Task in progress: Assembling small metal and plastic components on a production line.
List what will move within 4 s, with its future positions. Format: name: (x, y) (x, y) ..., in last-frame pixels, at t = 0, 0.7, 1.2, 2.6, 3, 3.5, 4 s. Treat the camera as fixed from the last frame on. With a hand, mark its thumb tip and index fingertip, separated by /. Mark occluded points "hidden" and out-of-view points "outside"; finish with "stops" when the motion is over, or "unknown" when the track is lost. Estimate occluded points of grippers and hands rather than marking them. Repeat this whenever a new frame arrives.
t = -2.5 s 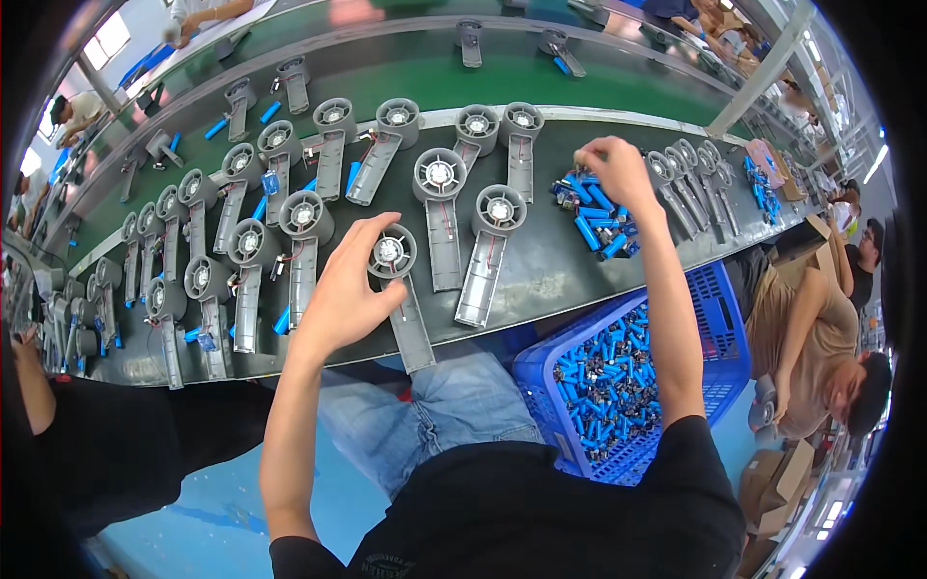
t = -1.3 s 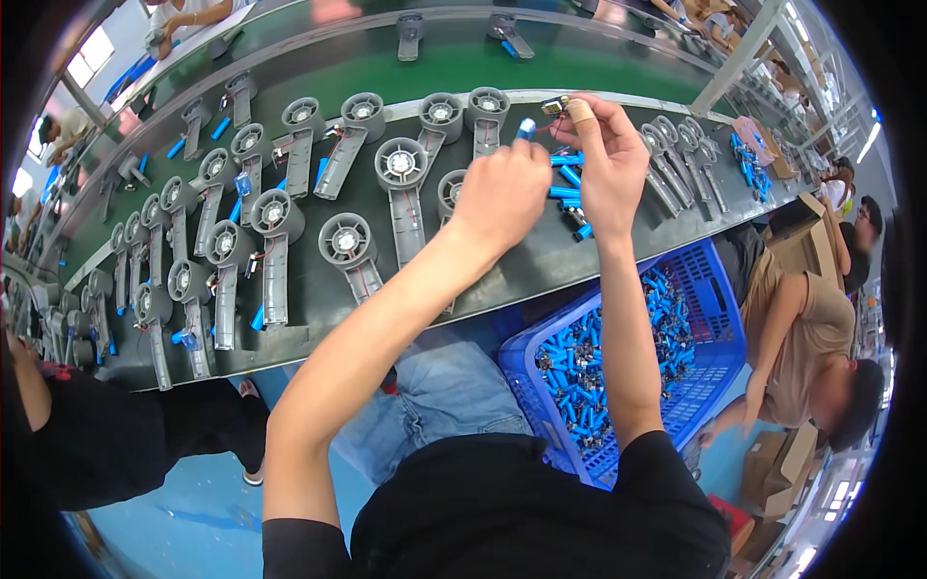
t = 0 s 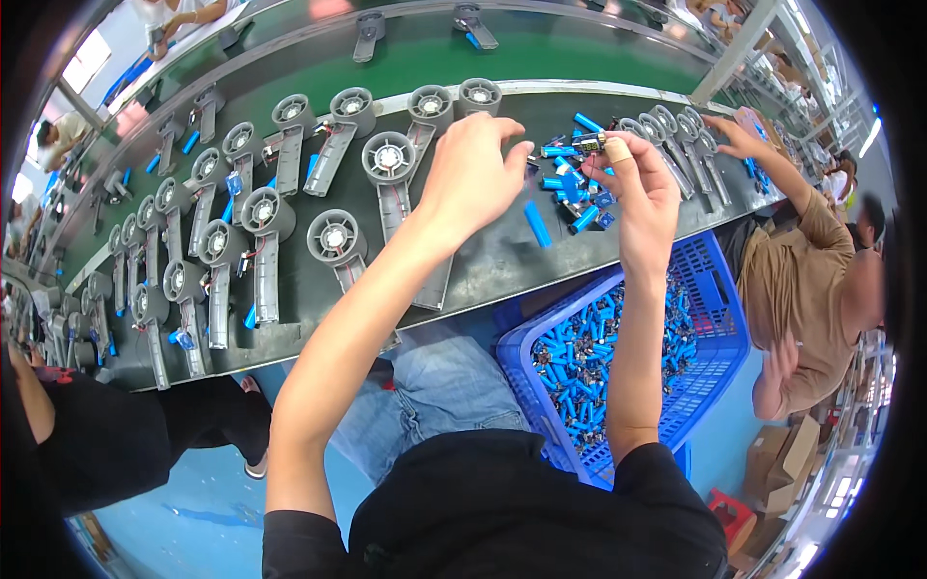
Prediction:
gray fan housing: (348, 263) (348, 263) (345, 269) (351, 286) (341, 288) (331, 291) (321, 298)
blue battery with circuit board: (577, 146) (421, 236) (326, 300) (345, 321) (346, 322) (349, 325) (352, 329)
left hand: (530, 140)/(517, 127) (348, 304)/(336, 282) (338, 285)/(341, 290) (345, 294)/(336, 265) (343, 302)/(337, 267) (344, 305)/(340, 272) (339, 309)/(346, 275)
right hand: (614, 144)/(600, 135) (407, 279)/(395, 268) (361, 290)/(345, 274) (359, 280)/(359, 279) (358, 281)/(355, 267) (359, 283)/(354, 275) (364, 284)/(352, 277)

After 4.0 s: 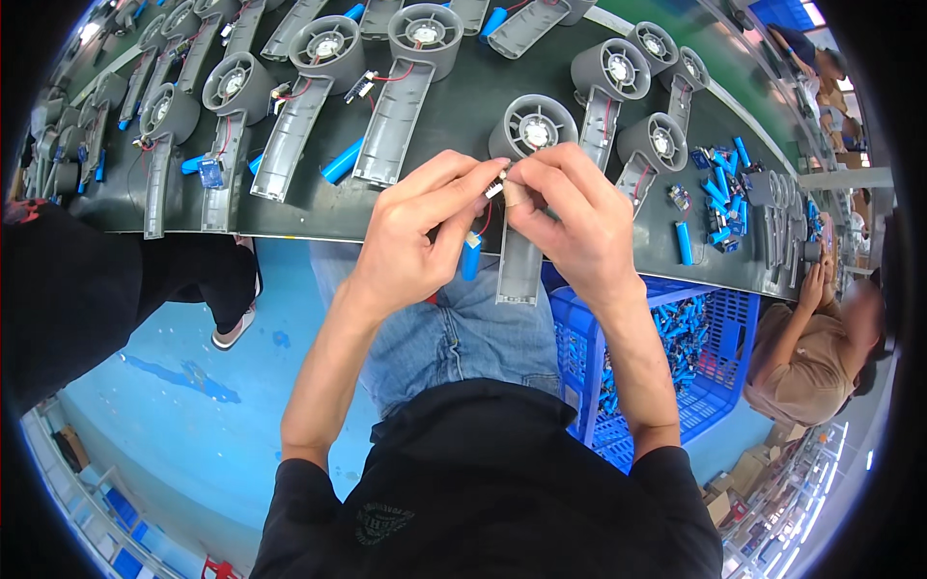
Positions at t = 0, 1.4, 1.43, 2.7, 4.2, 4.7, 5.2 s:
gray fan housing: (527, 188) outside outside stops
gray fan housing: hidden outside outside (528, 169) (524, 163) (522, 168) (525, 176)
blue battery with circuit board: hidden hidden hidden (721, 154) (467, 187) (477, 182) (501, 186)
left hand: (466, 199)/(505, 163) outside outside (544, 138)/(524, 68) (490, 180)/(493, 159) (476, 187)/(485, 151) (479, 192)/(509, 151)
right hand: (518, 183)/(521, 170) outside outside (746, 161)/(743, 149) (512, 183)/(515, 159) (505, 184)/(516, 168) (515, 187)/(516, 176)

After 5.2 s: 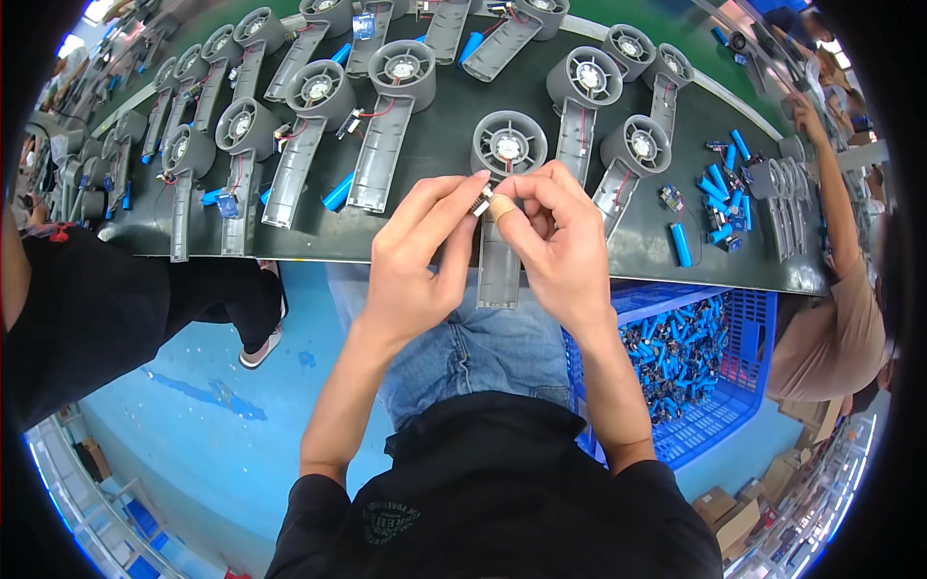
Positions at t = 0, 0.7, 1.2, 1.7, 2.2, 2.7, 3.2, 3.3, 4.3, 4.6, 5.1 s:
gray fan housing: (504, 195) (492, 195) (476, 199) (446, 213) (456, 225) (500, 198) outside outside outside stops
gray fan housing: (581, 110) (581, 110) (581, 110) (581, 110) (581, 110) (581, 110) (581, 110) (581, 110) (582, 122) (553, 128) (519, 170)
blue battery with circuit board: (479, 207) (469, 250) (463, 252) (451, 254) (455, 261) (462, 248) outside outside outside stops
left hand: (462, 215)/(483, 174) (461, 222)/(478, 179) (457, 223)/(475, 183) (457, 217)/(477, 178) (463, 224)/(480, 187) (459, 213)/(477, 173) outside outside (576, 113)/(587, 63) (538, 117)/(558, 42) (588, 194)/(593, 149)
right hand: (495, 207)/(496, 196) (493, 205)/(499, 192) (492, 203)/(491, 190) (493, 199)/(490, 190) (494, 201)/(488, 188) (509, 286)/(518, 289) outside outside (692, 229)/(696, 229) (664, 247)/(680, 233) (658, 254)/(668, 231)

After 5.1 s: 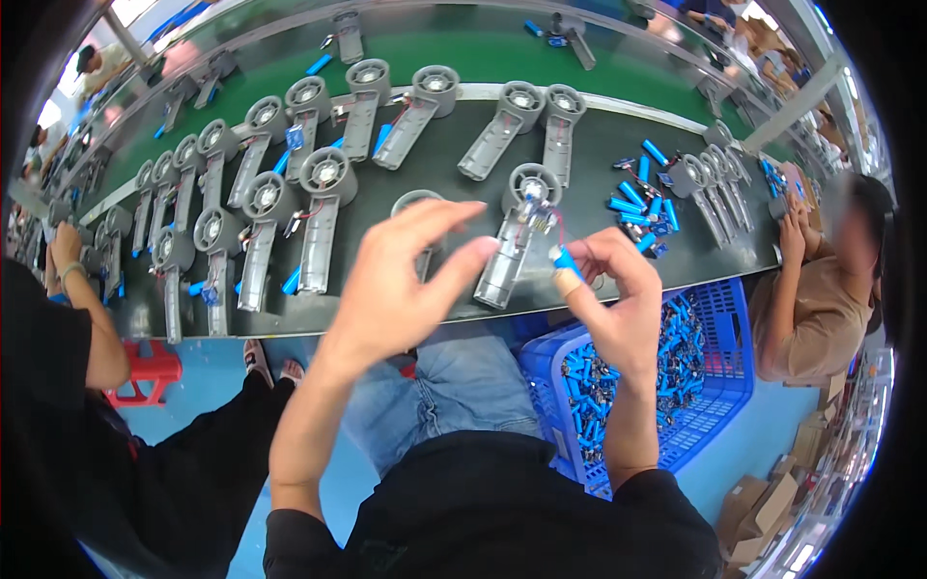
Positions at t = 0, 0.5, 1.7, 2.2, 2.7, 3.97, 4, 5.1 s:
gray fan housing: (419, 224) (419, 224) (423, 253) (420, 255) (420, 256) (424, 255) (424, 255) (418, 267)
blue battery with circuit board: (555, 246) (398, 306) (392, 287) (384, 286) (376, 285) (391, 269) (391, 270) (389, 310)
left hand: (475, 247)/(477, 208) (370, 291)/(362, 243) (410, 280)/(407, 270) (397, 273)/(398, 263) (392, 277)/(388, 252) (391, 278)/(397, 246) stops
right hand: (560, 280)/(565, 258) (422, 336)/(416, 306) (432, 268)/(424, 259) (421, 267)/(415, 252) (415, 266)/(418, 256) (416, 263)/(419, 255) (417, 263)/(418, 255) (424, 278)/(431, 267)

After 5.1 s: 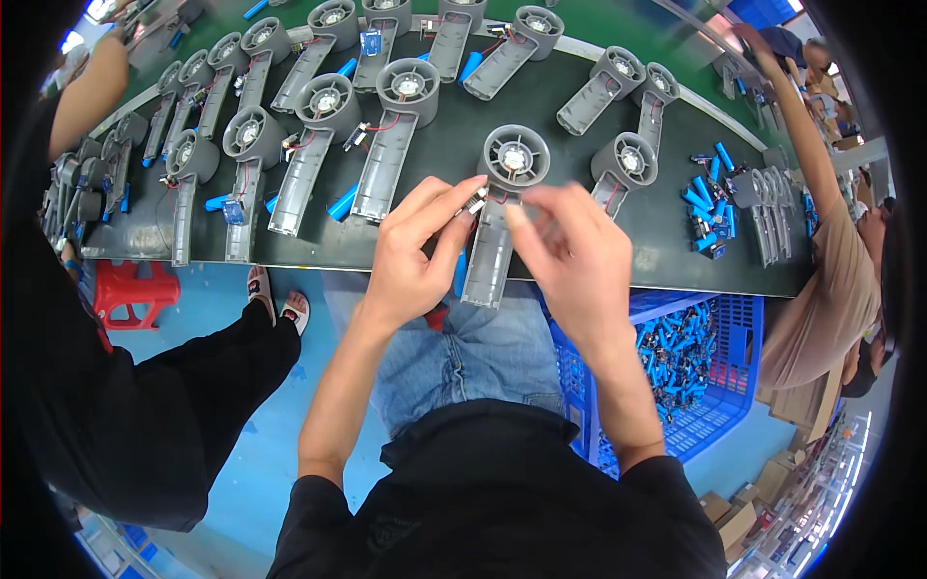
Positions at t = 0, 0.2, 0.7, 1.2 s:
gray fan housing: (501, 207) (504, 198) (627, 24) outside
blue battery with circuit board: (463, 249) (466, 244) (543, 49) (563, 2)
left hand: (463, 218)/(482, 182) (462, 212)/(485, 174) (579, 10)/(591, 9) outside
right hand: (509, 220)/(520, 209) (499, 260)/(517, 265) (639, 69)/(638, 96) (607, 10)/(613, 26)

